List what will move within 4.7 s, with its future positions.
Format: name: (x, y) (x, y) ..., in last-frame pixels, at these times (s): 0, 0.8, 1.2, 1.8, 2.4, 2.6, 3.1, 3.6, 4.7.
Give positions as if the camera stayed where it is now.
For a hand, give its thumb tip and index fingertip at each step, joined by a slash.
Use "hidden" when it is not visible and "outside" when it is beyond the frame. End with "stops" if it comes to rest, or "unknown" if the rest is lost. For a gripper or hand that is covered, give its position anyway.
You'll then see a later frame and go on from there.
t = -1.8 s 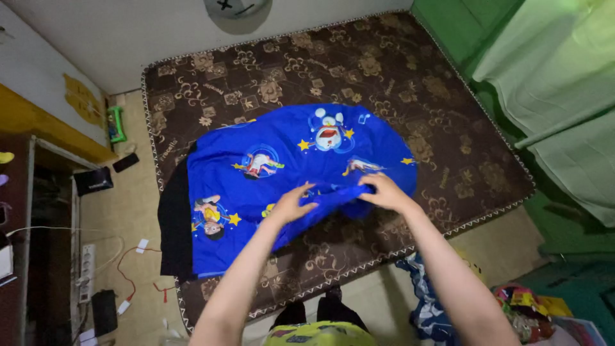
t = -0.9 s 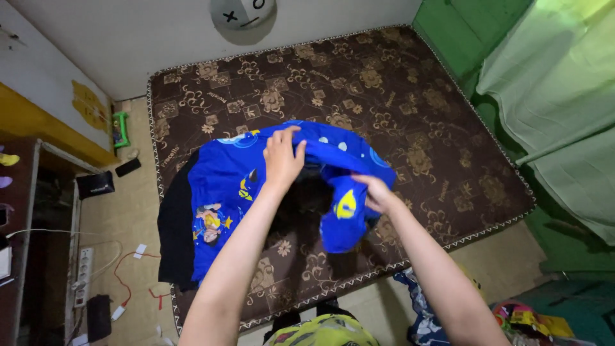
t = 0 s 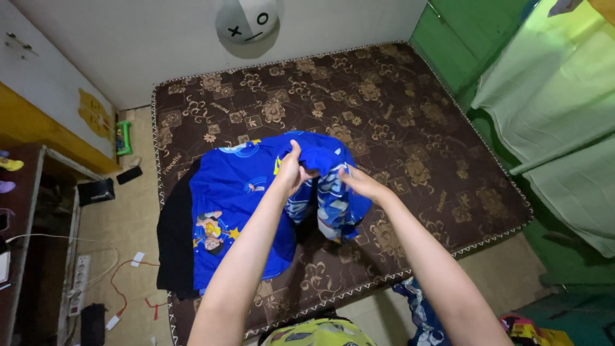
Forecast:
blue cartoon-print bed sheet with black panel: (269, 192) (268, 192) (260, 194) (270, 177) (280, 205) (277, 212) (271, 203) (253, 218) (246, 214)
left hand: (294, 140)/(315, 147) (332, 193)/(328, 207) (281, 157)/(289, 151) (264, 178)/(270, 176) (167, 240)/(177, 241) (134, 249)/(147, 255) (255, 170)/(266, 171) (226, 207)/(232, 207) (274, 221)/(279, 224)
right hand: (336, 172)/(333, 163) (340, 152)/(342, 155) (327, 138)/(315, 140) (349, 135)/(344, 145) (464, 147)/(452, 143) (472, 154)/(459, 155) (350, 204)/(354, 201) (297, 230)/(289, 227) (282, 232)/(260, 211)

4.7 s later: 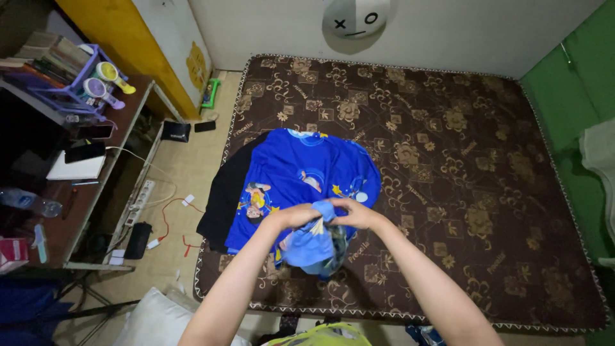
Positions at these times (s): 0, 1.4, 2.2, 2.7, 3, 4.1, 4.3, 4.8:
blue cartoon-print bed sheet with black panel: (303, 197) (297, 191) (296, 206) (268, 240) (293, 197) (331, 244) (323, 246) (327, 265)
left hand: (325, 214)/(328, 218) (233, 146)/(229, 143) (295, 199)/(297, 191) (219, 230)/(226, 229) (240, 191)/(235, 196) (240, 194)/(235, 185) (265, 215)/(257, 205) (248, 268)/(242, 263)
right hand: (330, 227)/(317, 199) (367, 192)/(369, 190) (324, 178)/(315, 160) (298, 219)/(292, 221) (376, 154)/(370, 156) (468, 247)/(465, 235) (393, 271)/(400, 283) (385, 273)/(379, 275)

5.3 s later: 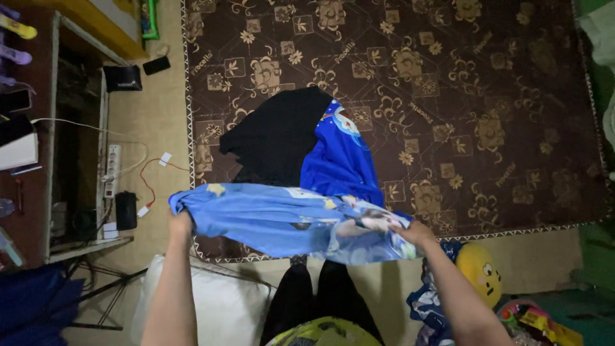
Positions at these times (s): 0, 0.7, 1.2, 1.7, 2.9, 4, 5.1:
blue cartoon-print bed sheet with black panel: (312, 202) (330, 138) (339, 148) (357, 148) (344, 123) (324, 162) (301, 156)
left hand: (186, 201)/(182, 196) (120, 199)/(101, 202) (262, 153)/(269, 158) (371, 105)/(383, 106) (353, 114)/(366, 120) (109, 158)/(128, 147) (252, 145)/(249, 144)
right hand: (394, 231)/(408, 224) (535, 127)/(546, 128) (438, 123)/(448, 104) (369, 156)/(371, 154) (370, 153)/(358, 160) (591, 138)/(585, 133) (327, 177)/(327, 168)

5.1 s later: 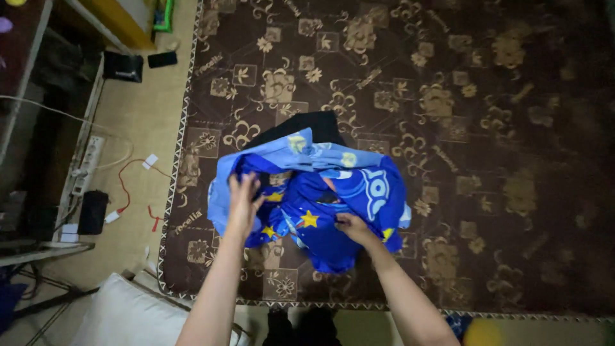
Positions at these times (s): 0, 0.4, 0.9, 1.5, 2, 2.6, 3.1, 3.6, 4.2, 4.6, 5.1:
blue cartoon-print bed sheet with black panel: (307, 192) (313, 197) (315, 207) (311, 207) (347, 151) (354, 181) (341, 205) (305, 195) (355, 198) (349, 200) (341, 227)
left hand: (248, 177)/(246, 174) (304, 210)/(295, 195) (315, 200)/(294, 193) (308, 188)/(311, 175) (353, 133)/(356, 101) (232, 114)/(256, 123) outside (268, 178)/(258, 160) outside/(21, 10) (158, 113)/(181, 115) (234, 182)/(239, 193)
right hand: (335, 224)/(337, 212) (340, 222)/(350, 197) (292, 289)/(298, 281) (324, 219)/(327, 201) (452, 90)/(423, 105) (608, 164)/(590, 159) outside (449, 232)/(453, 219) outside outside (589, 208)/(555, 189)

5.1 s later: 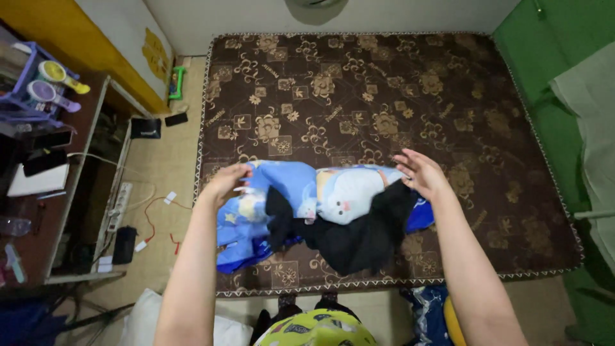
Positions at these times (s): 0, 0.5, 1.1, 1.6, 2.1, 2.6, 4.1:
blue cartoon-print bed sheet with black panel: (317, 207) (316, 206) (316, 206) (316, 213) (317, 204) (311, 131) (304, 174)
left hand: (249, 167)/(251, 174) (271, 243)/(271, 250) (284, 266)/(271, 240) (268, 254)/(264, 247) (259, 237)/(262, 242) outside (218, 241)/(222, 244)
right hand: (412, 154)/(403, 150) (359, 238)/(356, 239) (355, 252)/(356, 265) (357, 258)/(358, 260) (372, 213)/(369, 218) outside (313, 236)/(311, 236)

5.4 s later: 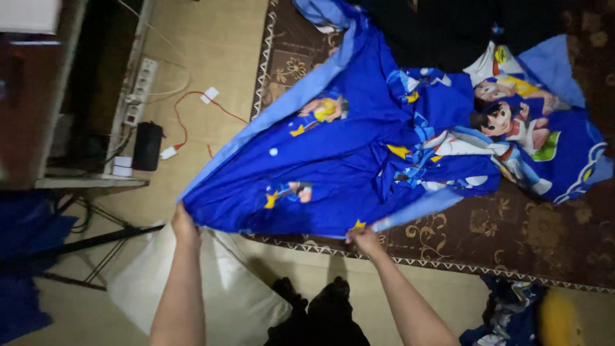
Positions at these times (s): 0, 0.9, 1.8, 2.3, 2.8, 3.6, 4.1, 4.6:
blue cartoon-print bed sheet with black panel: (408, 125) (415, 102) stops
left hand: (183, 198)/(196, 197) (131, 166)/(147, 158) (117, 48)/(138, 52) outside outside outside/(226, 8) (227, 3)/(233, 14) (238, 68)/(244, 76)
right hand: (349, 232)/(348, 235) (339, 185)/(335, 184) (348, 102)/(343, 106) (326, 16)/(320, 20) (268, 58)/(266, 59) (279, 125)/(278, 125) (304, 141)/(301, 138) (291, 195)/(292, 186)

